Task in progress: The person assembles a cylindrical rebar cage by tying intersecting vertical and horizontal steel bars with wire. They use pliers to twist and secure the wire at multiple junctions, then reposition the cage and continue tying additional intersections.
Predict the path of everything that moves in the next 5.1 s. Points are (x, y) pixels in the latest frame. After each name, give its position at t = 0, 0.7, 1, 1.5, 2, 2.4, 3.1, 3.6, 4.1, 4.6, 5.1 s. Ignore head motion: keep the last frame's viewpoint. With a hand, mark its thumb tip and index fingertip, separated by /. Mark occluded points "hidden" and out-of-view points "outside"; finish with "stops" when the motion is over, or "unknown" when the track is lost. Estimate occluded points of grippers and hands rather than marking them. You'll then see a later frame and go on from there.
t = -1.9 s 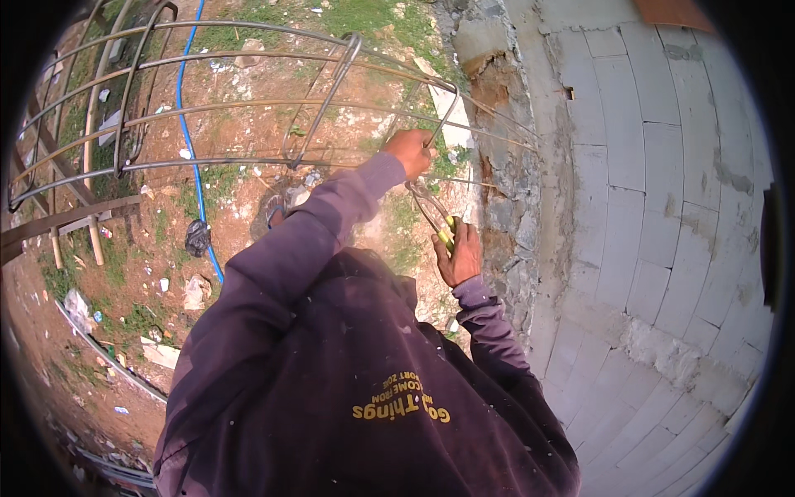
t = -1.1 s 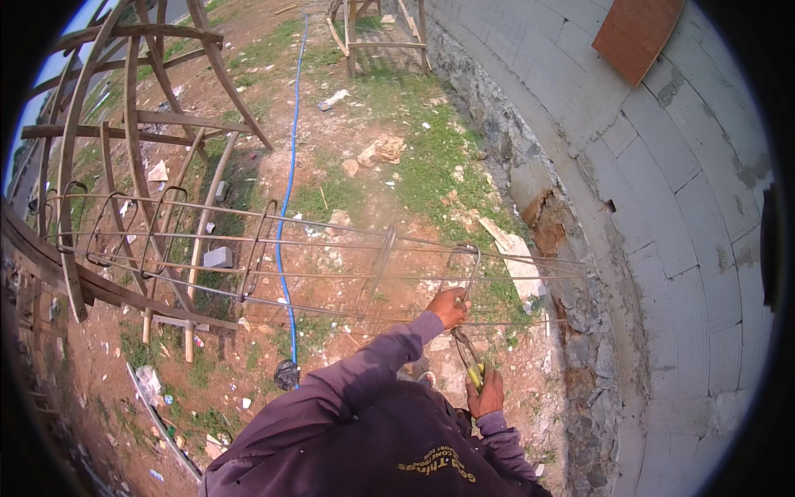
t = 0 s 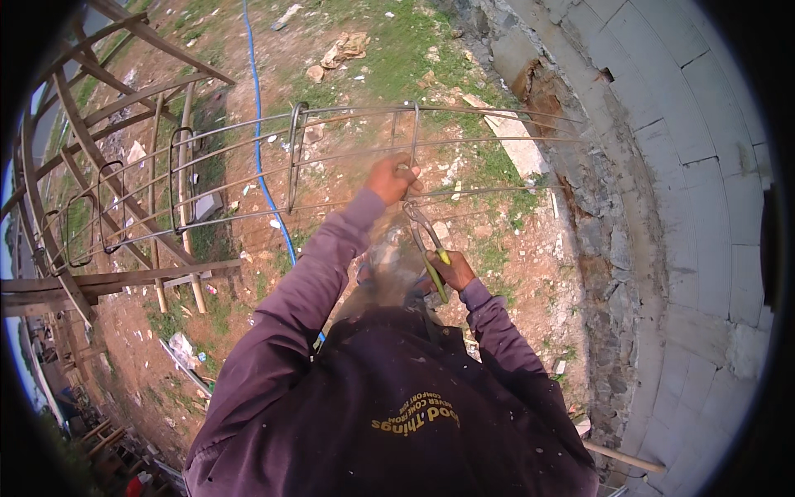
pliers with yellow-green handles: (429, 246) (439, 286) (408, 289) (319, 258) (265, 300) (370, 220) (492, 156) (480, 159) (522, 160) (491, 200) (431, 168)
steel rebar cage: (296, 162) (274, 150) (274, 150) (274, 150) (274, 150) (274, 150) (273, 170) (297, 169) (334, 157) (307, 174) (302, 160)
thin tie wire: (410, 193) (415, 237) (354, 261) (293, 274) (224, 289) (333, 205) hidden hidden hidden hidden hidden
left hand: (418, 170)/(415, 171) (405, 254)/(412, 236) (351, 261)/(351, 249) (242, 339)/(246, 334) (207, 299)/(217, 290) (311, 209)/(320, 192) (352, 156)/(348, 105) (350, 157)/(352, 128) (435, 97)/(434, 89) (395, 120)/(404, 114) (405, 79)/(411, 84)
right hand: (423, 267)/(429, 262) (442, 312)/(428, 312) (425, 312)/(392, 288) (302, 279)/(306, 273) (256, 319)/(262, 304) (341, 251)/(339, 238) (474, 162)/(472, 159) (462, 172)/(459, 176) (500, 152)/(493, 154) (463, 197)/(462, 199) (409, 174)/(410, 181)

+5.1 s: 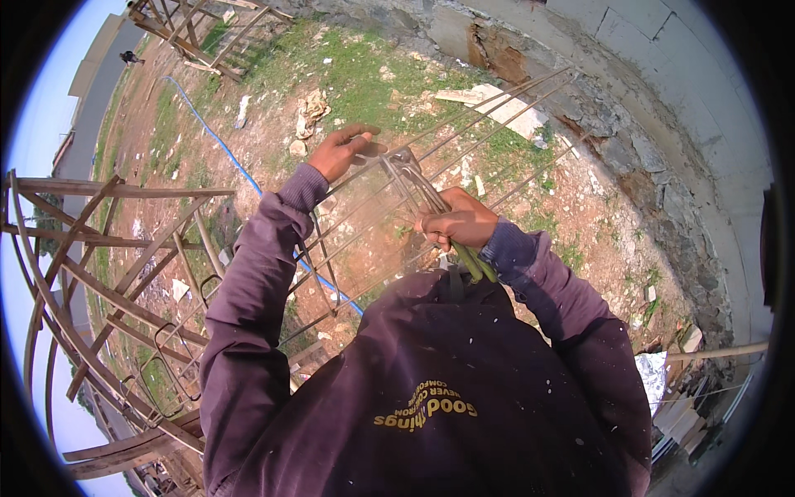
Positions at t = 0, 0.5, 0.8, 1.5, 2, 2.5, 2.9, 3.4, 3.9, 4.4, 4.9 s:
pliers with yellow-green handles: (435, 209) (410, 167) (411, 168) (401, 121) (390, 130) (385, 146) (437, 151) (442, 167) (420, 174) (424, 173) (430, 133)
steel rebar cage: (325, 248) (342, 255) (340, 248) (349, 246) (362, 252) (370, 262) (362, 247) (357, 239) (357, 249) (350, 260) (346, 257)
thin tie wire: hidden hidden (377, 144) (397, 152) (397, 159) (396, 168) (404, 148) (388, 153) (383, 150) (391, 163) (394, 157)
left hand: (368, 135)/(376, 135) (374, 154)/(371, 151) (376, 155)/(378, 146) (389, 158)/(388, 157) (385, 178)/(390, 161) (384, 184)/(393, 169) (380, 172)/(387, 157) (385, 162)/(387, 148) (382, 158)/(383, 143) (387, 173)/(390, 160) (393, 170)/(390, 158)
right hand: (419, 226)/(423, 229) (410, 187)/(416, 184) (410, 187)/(418, 186) (405, 139)/(415, 138) (402, 155)/(415, 148) (389, 162)/(401, 148) (441, 159)/(432, 143) (450, 171)/(436, 157) (444, 181)/(395, 148) (440, 184)/(416, 158) (430, 149)/(406, 146)

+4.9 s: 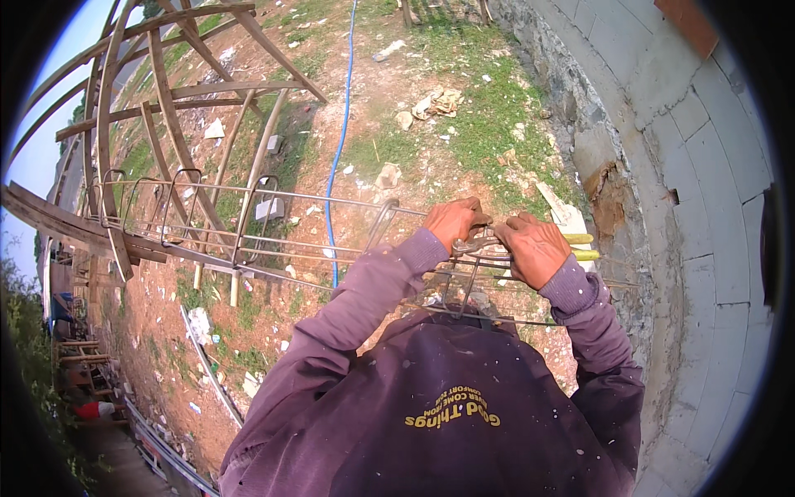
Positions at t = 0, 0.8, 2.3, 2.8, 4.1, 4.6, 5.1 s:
pliers with yellow-green handles: (528, 242) (519, 215) (540, 206) (541, 234) (533, 210) (527, 247) (529, 221)
left hand: (475, 233)/(481, 222) (485, 222)/(481, 216) (485, 235)/(487, 211) (491, 250)/(488, 226) (477, 243)/(483, 229) (478, 240)/(483, 225) (476, 237)/(481, 223)
right hand: (517, 252)/(505, 233) (515, 233)/(524, 223) (539, 206)/(532, 203) (541, 234)/(542, 222) (533, 215)/(526, 204) (528, 256)/(536, 244) (524, 225)/(533, 215)

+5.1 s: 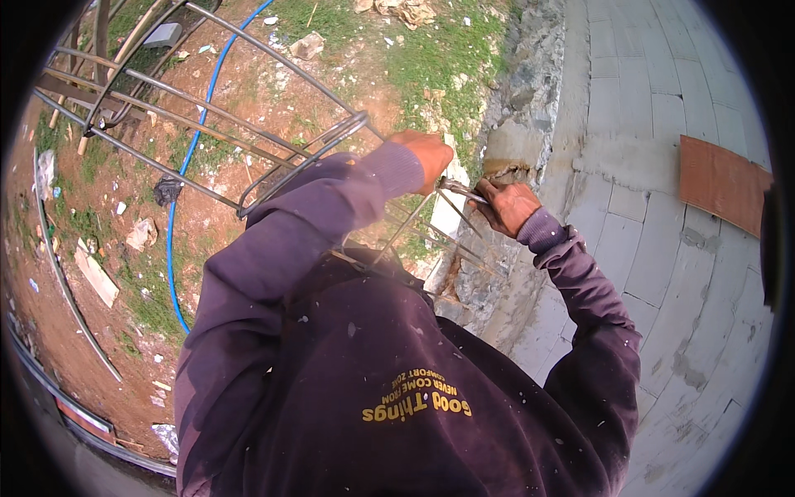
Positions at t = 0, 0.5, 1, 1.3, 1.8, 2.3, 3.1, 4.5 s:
pliers with yellow-green handles: (478, 199) (464, 244) (481, 203) (483, 232) (484, 223) (483, 222) (472, 228) (486, 219)
right hand: (473, 201)/(482, 195) (449, 231)/(447, 249) (486, 215)/(491, 190) (479, 237)/(463, 226) (473, 219)/(471, 230) (480, 243)/(489, 216) (465, 227)/(473, 251) (490, 249)/(502, 236)

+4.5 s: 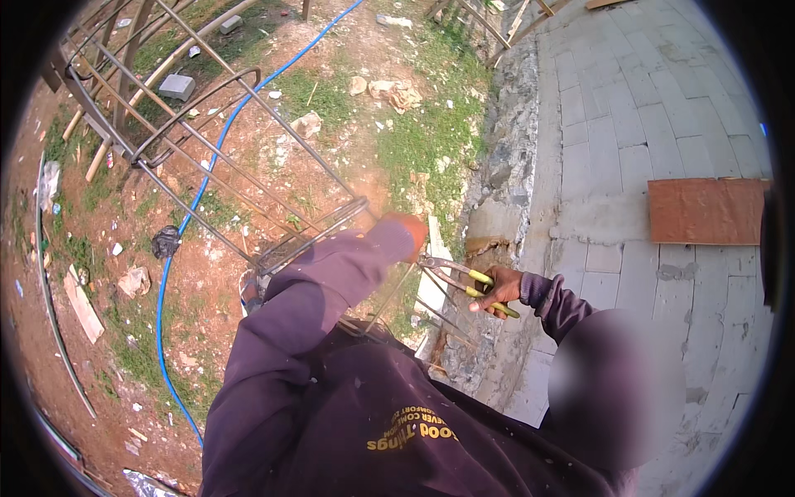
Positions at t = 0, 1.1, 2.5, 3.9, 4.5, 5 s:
pliers with yellow-green handles: (467, 281) (461, 256) (481, 300) (473, 300) (490, 325) (461, 311)
steel rebar cage: (288, 217) (286, 206) (296, 174) stops
thin tie wire: hidden hidden hidden (455, 248) (499, 279) (393, 275)
left hand: (406, 252)/(404, 243) (397, 247)/(412, 216) (406, 311)/(404, 284) (448, 256)/(451, 252) (491, 269)/(499, 262) (375, 259)/(377, 254)
right hand: (472, 306)/(482, 295) (474, 274)/(478, 261) (473, 312)/(470, 314) (465, 309)/(464, 284) (489, 316)/(496, 305) (459, 306)/(456, 286)

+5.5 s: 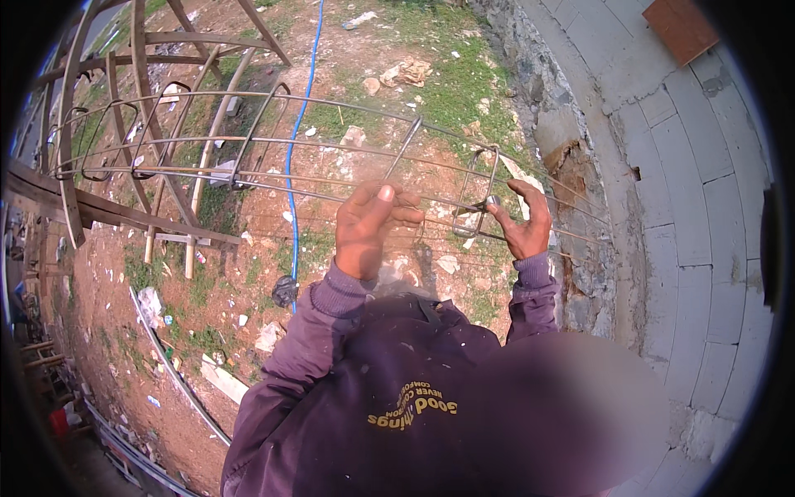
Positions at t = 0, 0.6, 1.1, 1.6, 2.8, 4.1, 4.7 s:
steel rebar cage: (348, 159) (348, 159) (343, 176) (346, 170) (329, 157) (338, 167) (337, 171)
thin tie wire: (422, 214) (429, 203) (379, 111) (395, 129) (396, 126) (395, 123) (389, 130)
left hand: (388, 190)/(400, 188) (410, 161)/(413, 146) (372, 133)/(382, 122) (378, 118)/(396, 120) (395, 117)/(403, 113) (375, 136)/(386, 121) (378, 134)/(392, 125)
right hand: (495, 201)/(511, 185) (446, 233)/(432, 232) (472, 236)/(463, 230) (396, 196)/(406, 191) (384, 153)/(395, 147) (403, 118)/(408, 127) (395, 144)/(390, 146)

